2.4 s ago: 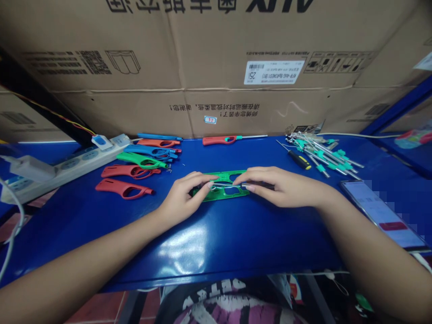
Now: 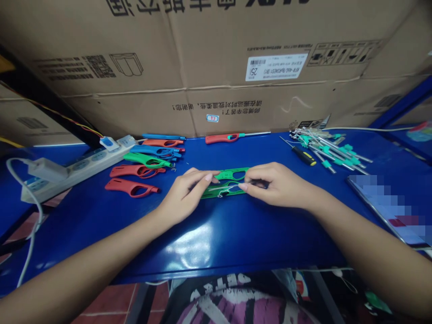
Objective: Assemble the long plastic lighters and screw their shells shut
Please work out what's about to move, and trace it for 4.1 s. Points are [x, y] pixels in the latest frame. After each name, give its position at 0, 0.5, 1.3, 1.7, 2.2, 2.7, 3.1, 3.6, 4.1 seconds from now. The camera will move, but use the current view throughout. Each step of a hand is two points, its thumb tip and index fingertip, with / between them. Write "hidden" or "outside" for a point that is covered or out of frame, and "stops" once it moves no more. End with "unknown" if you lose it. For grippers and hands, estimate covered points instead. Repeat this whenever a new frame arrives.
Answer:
metal nozzle tube with teal collar and wires: [242, 185] [260, 175] [255, 185] [255, 188] [254, 188] hidden hidden hidden hidden
left hand: [213, 178]/[222, 178] [222, 188]/[230, 183] [220, 187]/[225, 182] [221, 189]/[227, 184] [220, 190]/[228, 186] [218, 191]/[227, 185] [221, 196]/[227, 188] [218, 201]/[224, 190] [218, 199]/[228, 186]
right hand: [241, 187]/[254, 193] [253, 181]/[260, 186] [254, 185]/[255, 188] [257, 187]/[260, 192] [257, 188]/[262, 196] [241, 195]/[238, 193] [245, 194]/[243, 194] [248, 197]/[242, 198] [241, 198]/[237, 192]

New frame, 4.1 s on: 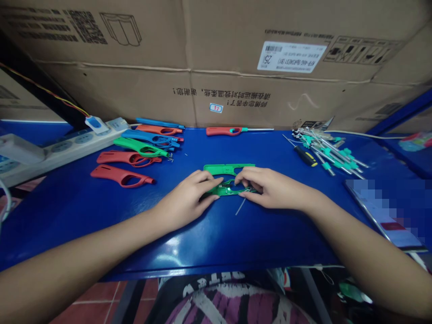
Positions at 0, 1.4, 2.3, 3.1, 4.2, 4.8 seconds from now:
metal nozzle tube with teal collar and wires: hidden hidden hidden [265, 190] [274, 189] [278, 192]
left hand: [218, 195]/[229, 182] [220, 203]/[234, 197] [216, 208]/[232, 200] stops
right hand: [242, 195]/[238, 189] [247, 200]/[240, 199] [248, 201]/[247, 198] [249, 193]/[248, 199] [265, 161]/[263, 158] [307, 142]/[311, 143]

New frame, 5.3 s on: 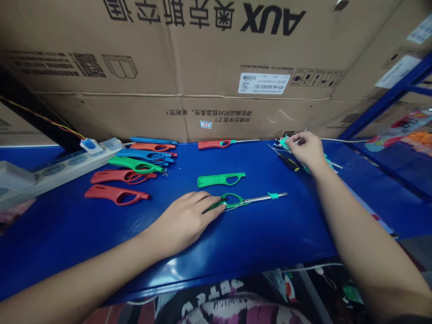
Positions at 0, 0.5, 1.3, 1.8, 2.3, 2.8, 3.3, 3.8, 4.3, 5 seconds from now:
green lighter shell half (base): [224, 202] [224, 202] [217, 204] [214, 204] [212, 205] [214, 204] [214, 204] stops
metal nozzle tube with teal collar and wires: [266, 197] [267, 197] [271, 189] [273, 185] [273, 186] [275, 185] [264, 178] [268, 183] [270, 185] [267, 192]
teal plastic trigger: [285, 141] [258, 171] [228, 199] [224, 200] [224, 201] [224, 200] [224, 199] [222, 202] [223, 203] [224, 198]
left hand: [213, 216]/[226, 207] [216, 210]/[224, 196] [217, 211]/[221, 201] [215, 211]/[219, 201] [215, 211]/[219, 202] [216, 210]/[220, 199] [215, 211]/[221, 197] [219, 205]/[220, 205] [219, 206]/[221, 203] [218, 209]/[222, 194]
right hand: [286, 143]/[286, 146] [265, 168]/[259, 167] [236, 199]/[237, 201] [232, 202]/[235, 205] [233, 204]/[233, 207] [234, 202]/[236, 205] [231, 203]/[229, 195] [228, 207]/[226, 199] [229, 208]/[227, 201] [233, 206]/[230, 198]

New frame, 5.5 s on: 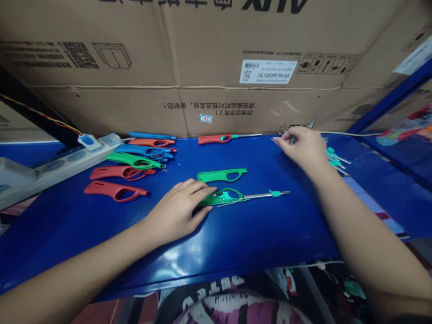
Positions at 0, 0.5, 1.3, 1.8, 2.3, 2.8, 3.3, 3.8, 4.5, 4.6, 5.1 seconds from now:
metal nozzle tube with teal collar and wires: [267, 194] [270, 195] [266, 188] [274, 184] stops
small silver igniter piece: hidden hidden [288, 128] [216, 189] [210, 187] [210, 193] [210, 196] [209, 196] [210, 199] stops
left hand: [211, 205]/[219, 190] [210, 206]/[222, 196] [213, 206]/[222, 196] [216, 199]/[221, 189] [217, 196]/[209, 193] [216, 198]/[216, 192] [217, 200]/[217, 193] [216, 199]/[217, 193] [218, 202]/[218, 196] stops
right hand: [277, 139]/[283, 143] [308, 149]/[304, 147] [286, 134]/[290, 129] [224, 198]/[222, 185] [230, 200]/[229, 202] [225, 193]/[226, 194] [226, 193]/[226, 195] [226, 194]/[227, 196] [226, 196]/[228, 199] stops

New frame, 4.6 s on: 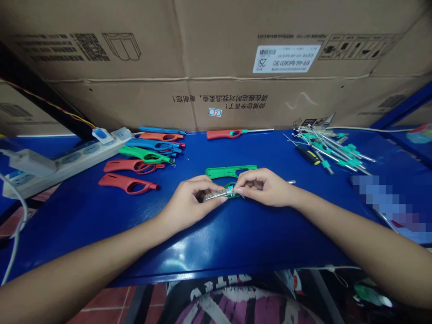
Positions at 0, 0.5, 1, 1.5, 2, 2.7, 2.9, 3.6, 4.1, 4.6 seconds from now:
green lighter shell half (base): [229, 194] [229, 194] [229, 194] [229, 194] [229, 194] [229, 194] [229, 194] [222, 196] stops
left hand: [226, 199]/[227, 193] [228, 200]/[228, 195] [228, 197]/[228, 192] [229, 197]/[227, 190] [228, 196]/[228, 189] [228, 197]/[227, 191] [224, 194]/[224, 186] [215, 201]/[216, 197] [215, 201]/[215, 199] [214, 201]/[218, 200]
right hand: [235, 193]/[238, 197] [234, 194]/[238, 199] [234, 192]/[237, 193] [232, 190]/[236, 193] [233, 189]/[236, 190] [230, 189]/[237, 189] [235, 175]/[236, 187] [236, 176]/[235, 186] [235, 177]/[236, 186] [233, 196]/[228, 195]

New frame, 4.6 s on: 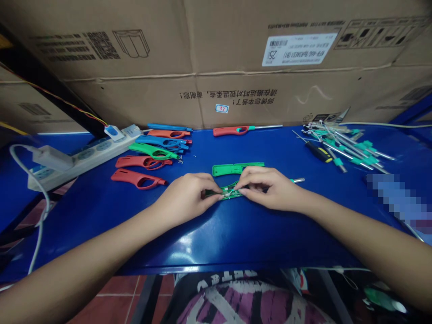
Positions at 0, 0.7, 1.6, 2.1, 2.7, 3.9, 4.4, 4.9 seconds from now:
green lighter shell half (base): [227, 193] [224, 195] [222, 194] [223, 195] [223, 194] [232, 190] [232, 190] [236, 190]
metal nozzle tube with teal collar and wires: [296, 180] [287, 178] [283, 175] [280, 174] [279, 173] hidden hidden [265, 189]
left hand: [221, 197]/[225, 196] [220, 201]/[223, 198] [219, 202]/[218, 199] [221, 201]/[221, 200] [223, 199]/[223, 199] [229, 201]/[239, 196] [229, 201]/[238, 195] [227, 199]/[235, 193]
right hand: [241, 192]/[235, 192] [243, 202]/[232, 197] [241, 202]/[229, 195] [242, 204]/[229, 196] [243, 201]/[234, 199] [252, 190]/[248, 193] [254, 188]/[252, 193] [256, 173]/[248, 172]

